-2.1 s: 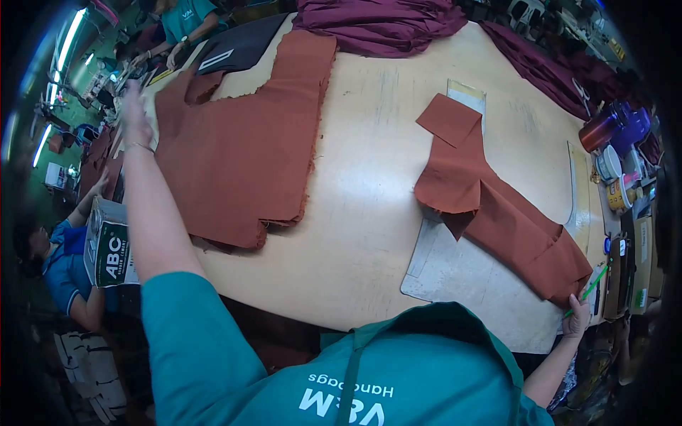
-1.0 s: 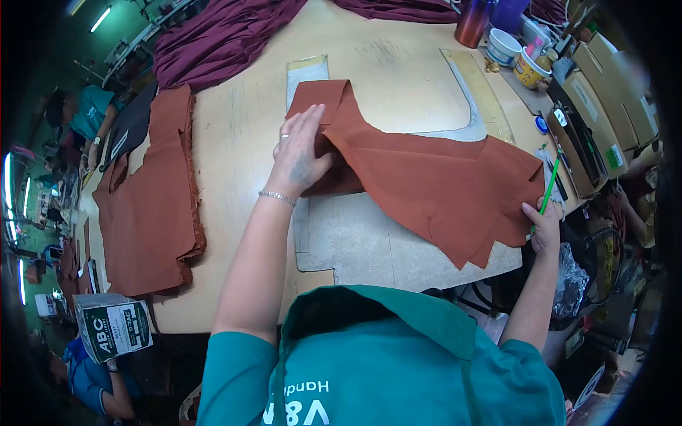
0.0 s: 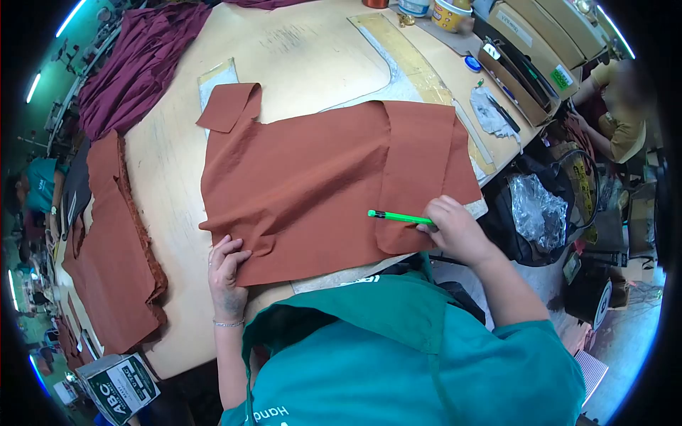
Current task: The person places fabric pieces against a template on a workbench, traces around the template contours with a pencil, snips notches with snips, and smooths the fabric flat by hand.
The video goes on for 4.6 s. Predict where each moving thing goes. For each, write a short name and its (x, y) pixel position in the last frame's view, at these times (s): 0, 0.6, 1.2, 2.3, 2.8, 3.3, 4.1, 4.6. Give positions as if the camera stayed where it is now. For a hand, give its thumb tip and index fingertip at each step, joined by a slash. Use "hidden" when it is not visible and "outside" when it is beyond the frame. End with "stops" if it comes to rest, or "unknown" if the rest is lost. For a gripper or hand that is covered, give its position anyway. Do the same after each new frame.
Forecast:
rust-brown U-shaped fabric piece: (330, 190) (337, 175) (322, 191) (286, 136) (301, 166) stops
green pencil: (403, 217) (371, 240) (622, 120) (391, 151) (407, 212) (447, 181) (322, 196) (322, 196)
left hand: (251, 264)/(247, 256) (234, 253)/(237, 243) (110, 267)/(108, 249) (193, 251)/(193, 235) (230, 293)/(235, 275) (231, 308)/(228, 299) (265, 294)/(265, 286) (256, 284)/(255, 275)
right hand: (423, 235)/(431, 222) (387, 275)/(398, 242) (560, 186)/(589, 161) (411, 150)/(393, 140) (431, 207)/(417, 198) (450, 206)/(444, 189) (460, 112)/(467, 106) (504, 111)/(512, 104)

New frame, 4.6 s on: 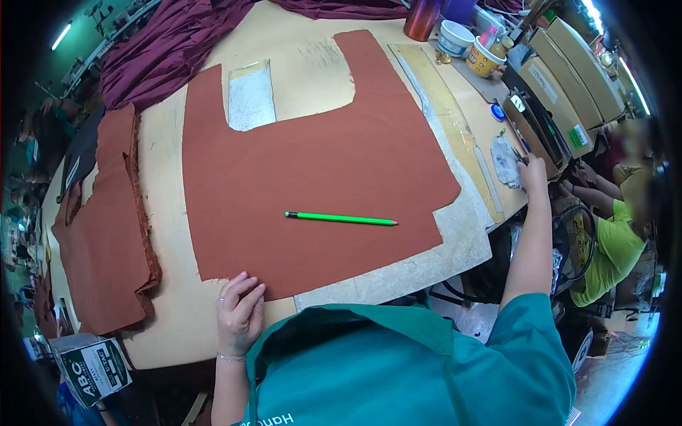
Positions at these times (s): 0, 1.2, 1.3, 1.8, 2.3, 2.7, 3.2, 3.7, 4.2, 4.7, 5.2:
black thread snips: (521, 158) (351, 85) (351, 85) (353, 85) (353, 86) (353, 85) (361, 87) (353, 80) (391, 65) (369, 58) (491, 129)
left hand: (261, 297)/(262, 288) (320, 248)/(311, 216) (321, 250)/(313, 215) unknown
right hand: (520, 163)/(528, 157) (360, 93)/(368, 90) (360, 93)/(368, 90) (361, 93)/(369, 91) (361, 95)/(370, 92) (362, 93)/(370, 91) (366, 94)/(376, 93) (360, 86)/(368, 84) (384, 69)/(395, 71) (367, 67)/(378, 60) (480, 131)/(495, 121)

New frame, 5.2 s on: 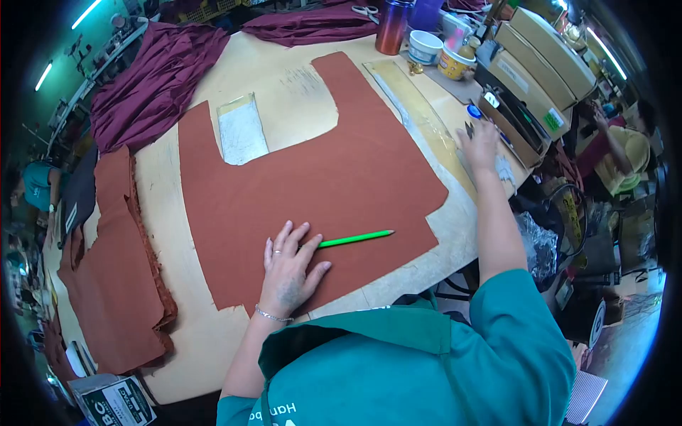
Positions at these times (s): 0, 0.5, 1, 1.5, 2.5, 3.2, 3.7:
rust-brown U-shaped fabric piece: (311, 202) (311, 202) (311, 202) (311, 202) (326, 210) (332, 215) (334, 193)
green pencil: (355, 239) (351, 227) (420, 170) (474, 138) (575, 72) (594, 133) (603, 200)
black thread snips: (469, 130) (483, 144) (483, 144) hidden hidden hidden hidden
grey U-shaped template with yellow tape: (410, 275) (410, 275) (410, 275) (429, 275) (476, 119) (494, 94) (477, 99)
left hand: (327, 266)/(319, 240) (326, 264)/(320, 238) (331, 270)/(320, 241) (254, 250)/(231, 228) (269, 254)/(229, 225) (341, 132)/(323, 108) (338, 92)/(324, 90)
right hand: (459, 134)/(471, 121) (401, 234)/(399, 227) (435, 198)/(447, 199) (479, 160)/(482, 159) (551, 86)/(548, 75) (566, 114)/(574, 107) (573, 174)/(584, 166)

